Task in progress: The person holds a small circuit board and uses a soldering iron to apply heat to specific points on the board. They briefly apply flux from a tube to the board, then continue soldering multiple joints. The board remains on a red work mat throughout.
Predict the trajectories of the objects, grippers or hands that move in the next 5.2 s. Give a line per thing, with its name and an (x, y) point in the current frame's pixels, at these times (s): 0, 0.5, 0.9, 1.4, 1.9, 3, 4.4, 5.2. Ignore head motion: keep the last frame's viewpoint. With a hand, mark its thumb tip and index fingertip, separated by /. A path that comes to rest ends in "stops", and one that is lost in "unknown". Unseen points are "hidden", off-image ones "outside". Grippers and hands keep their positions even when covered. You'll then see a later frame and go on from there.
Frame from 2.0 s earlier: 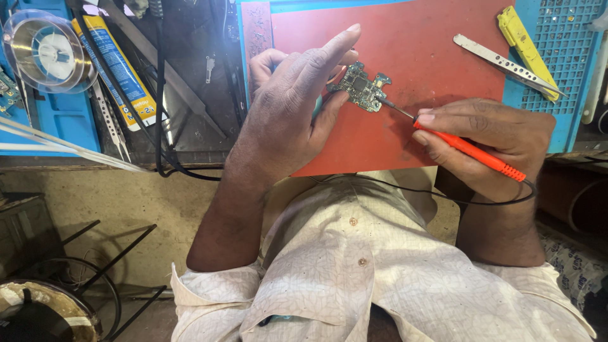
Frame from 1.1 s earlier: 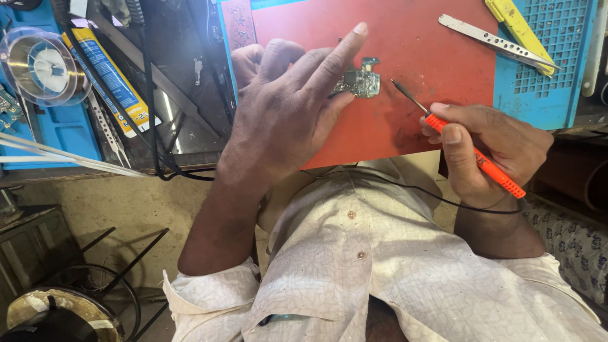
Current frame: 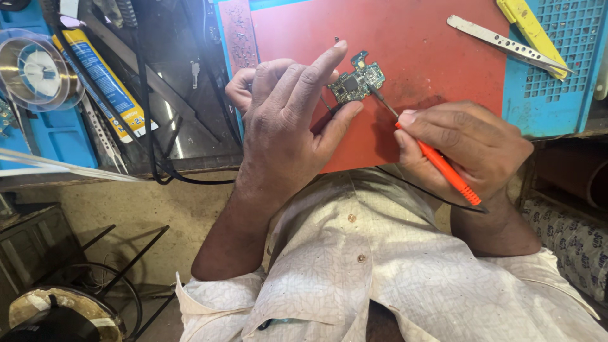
orange-handled soldering iron: (426, 150) (426, 148) (427, 149) (423, 145) (423, 141) (431, 138) (430, 137) (438, 137)
right hand: (401, 131)/(410, 120) (398, 126)/(409, 114) (397, 127)/(407, 118) (396, 126)/(405, 114) (396, 122)/(406, 107) (399, 114)/(408, 101) (399, 113)/(408, 100) (410, 116)/(419, 103)

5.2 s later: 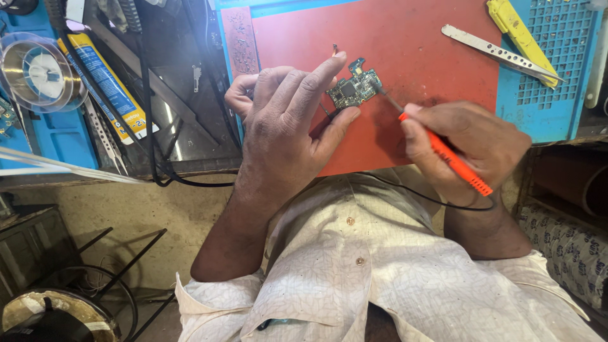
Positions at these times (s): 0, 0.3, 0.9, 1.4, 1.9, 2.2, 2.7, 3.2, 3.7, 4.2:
orange-handled soldering iron: (433, 142) (429, 142) (429, 141) (425, 144) (424, 148) stops
right hand: (407, 122)/(415, 109) (399, 121)/(407, 108) (402, 118)/(409, 108) (399, 126)/(409, 114) (396, 128)/(405, 116) (395, 125)/(404, 113) (398, 126)/(407, 116) (398, 130)/(408, 121) (392, 126)/(402, 114) (396, 128)/(405, 117)

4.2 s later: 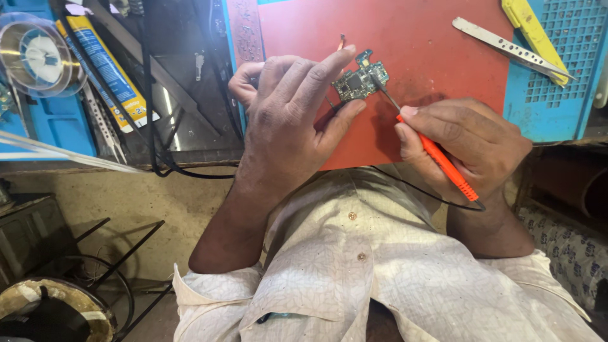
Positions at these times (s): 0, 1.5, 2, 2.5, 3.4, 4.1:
orange-handled soldering iron: (427, 143) (430, 149) (426, 140) (432, 137) (430, 136) (440, 140)

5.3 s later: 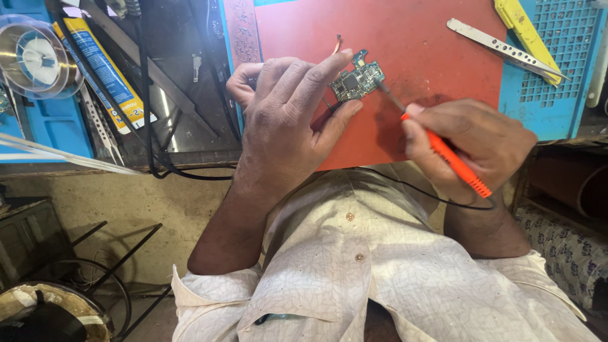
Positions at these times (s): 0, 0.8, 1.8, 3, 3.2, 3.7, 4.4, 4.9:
orange-handled soldering iron: (433, 142) (433, 140) (429, 139) (433, 139) (430, 133) (431, 132) (431, 138) (431, 128)
left hand: (361, 109)/(347, 54) (362, 109)/(348, 55) (361, 109)/(349, 57) (361, 108)/(349, 56) (360, 107)/(346, 61) (361, 106)/(346, 57) (371, 113)/(358, 63) (501, 189)/(512, 178)

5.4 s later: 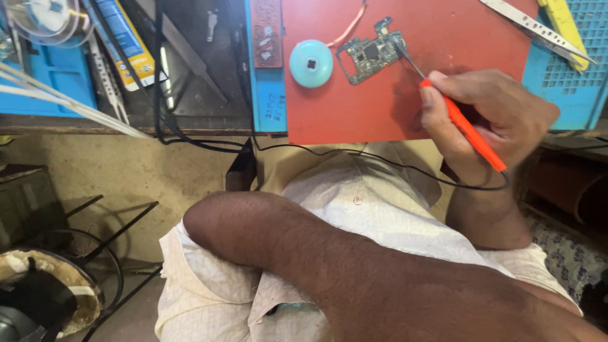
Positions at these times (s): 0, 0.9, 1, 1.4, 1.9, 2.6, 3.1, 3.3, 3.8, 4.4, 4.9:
left hand: (463, 89)/(465, 90) (448, 93)/(453, 108) (451, 88)/(456, 107) (482, 98)/(459, 116) (389, 108)/(397, 65) (356, 86)/(349, 44) stops

